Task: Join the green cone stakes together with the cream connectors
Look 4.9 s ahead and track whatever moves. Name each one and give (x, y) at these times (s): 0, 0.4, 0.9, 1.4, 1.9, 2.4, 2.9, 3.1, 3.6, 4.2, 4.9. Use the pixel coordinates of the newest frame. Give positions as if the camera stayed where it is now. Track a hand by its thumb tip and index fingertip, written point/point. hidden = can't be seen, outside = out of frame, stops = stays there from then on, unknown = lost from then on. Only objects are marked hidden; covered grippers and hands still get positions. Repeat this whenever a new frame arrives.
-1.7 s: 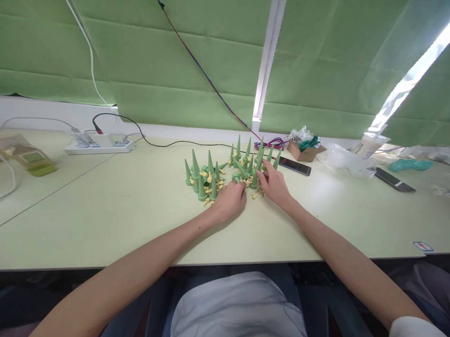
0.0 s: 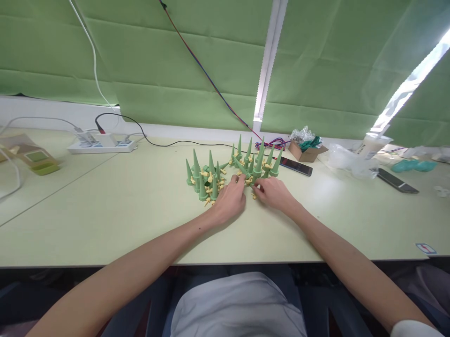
green cone stake: (238, 179) (239, 183) (242, 188) (244, 194) stops
cream connector: (255, 197) (255, 197) (252, 192) (249, 194) (249, 191) stops
left hand: (239, 192)/(246, 182) (240, 193)/(247, 187) (241, 194)/(247, 190) (241, 195)/(247, 191) (242, 192)/(248, 188) (243, 191)/(248, 186) (244, 190)/(247, 188) (243, 190)/(247, 188) (243, 191)/(246, 189) stops
right hand: (256, 188)/(256, 192) (253, 190)/(253, 192) (252, 194)/(252, 197) (252, 198)/(250, 195) (251, 196)/(249, 192) (250, 187)/(247, 190) (251, 189)/(245, 187) (251, 189)/(245, 188) (251, 189)/(246, 190) stops

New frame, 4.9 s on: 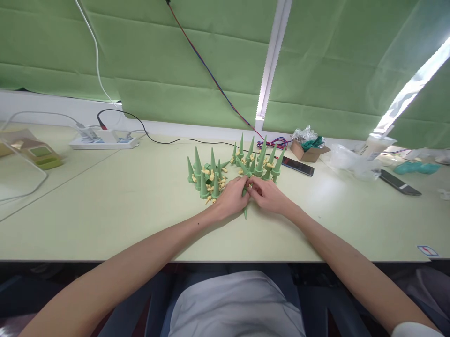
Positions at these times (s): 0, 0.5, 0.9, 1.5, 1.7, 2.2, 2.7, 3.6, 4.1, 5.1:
right hand: (251, 189)/(248, 191) (250, 190)/(248, 192) (250, 190)/(248, 192) (250, 190)/(249, 192) (250, 190)/(249, 192) (250, 190)/(248, 192) (250, 190)/(248, 192) (249, 189)/(249, 191) (245, 184)/(248, 190) (248, 180)/(250, 187)

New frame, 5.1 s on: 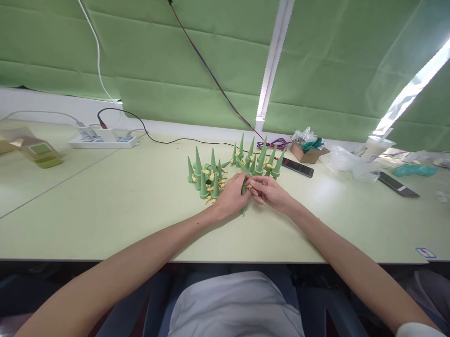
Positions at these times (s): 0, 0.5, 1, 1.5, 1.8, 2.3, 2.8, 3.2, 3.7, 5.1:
green cone stake: (244, 189) (246, 185) (247, 185) (248, 188) (246, 187) (244, 181) stops
left hand: (249, 188)/(251, 187) (248, 184)/(251, 176) (251, 183)/(248, 174) (256, 183)/(250, 176) (251, 178)/(247, 174) (247, 178)/(247, 173) (252, 176)/(249, 171) (250, 177)/(249, 170) (252, 177)/(249, 169) (248, 177)/(248, 171)
right hand: (248, 181)/(250, 187) (253, 176)/(254, 181) (253, 178)/(254, 180) (254, 177)/(255, 176) (253, 178)/(253, 180) stops

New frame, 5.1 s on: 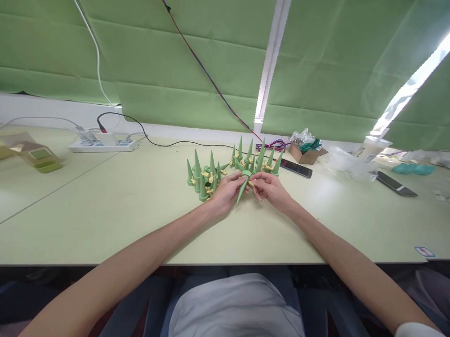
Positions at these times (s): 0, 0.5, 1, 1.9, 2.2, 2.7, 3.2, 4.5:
green cone stake: (243, 184) (243, 183) (243, 184) (246, 184) (247, 184) (250, 183) (251, 182) (252, 179)
left hand: (247, 179)/(247, 173) (246, 177)/(248, 174) (248, 178)/(248, 175) (251, 178)/(251, 171) (253, 178)/(256, 171) (257, 179)/(258, 169) (258, 180)/(260, 170) (253, 183)/(256, 171)
right hand: (250, 181)/(251, 182) (252, 179)/(253, 179) (253, 178)/(255, 178) (254, 178)/(255, 179) (255, 177)/(259, 181) (254, 178)/(262, 186) (255, 175)/(263, 184) (256, 173)/(260, 180)

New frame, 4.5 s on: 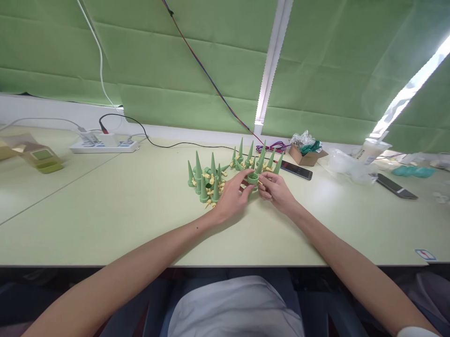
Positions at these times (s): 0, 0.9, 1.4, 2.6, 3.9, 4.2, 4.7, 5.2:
green cone stake: (252, 181) (246, 184) (246, 186) (247, 191) (247, 193) stops
left hand: (253, 185)/(256, 173) (255, 186)/(256, 181) (257, 189)/(258, 182) (258, 192)/(259, 185) (256, 194)/(259, 188) stops
right hand: (257, 175)/(261, 182) (253, 178)/(256, 185) (253, 178)/(256, 185) (251, 184)/(254, 190) (252, 187)/(254, 193) stops

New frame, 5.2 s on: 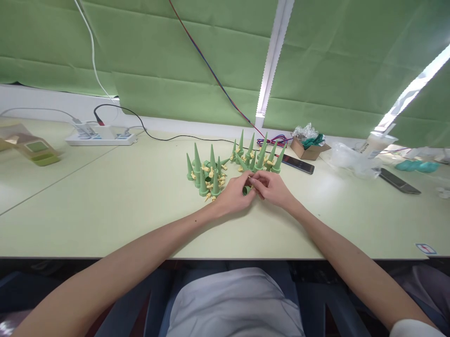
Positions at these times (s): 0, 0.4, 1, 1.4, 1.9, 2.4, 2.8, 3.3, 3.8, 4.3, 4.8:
left hand: (255, 190)/(258, 184) (256, 190)/(258, 184) (255, 191)/(258, 186) (255, 192)/(258, 187) (255, 193)/(257, 188) (254, 193)/(257, 189) (254, 194)/(256, 190) (254, 195)/(256, 191) (253, 192)/(257, 191) (259, 187)/(261, 183) (261, 183)/(259, 184)

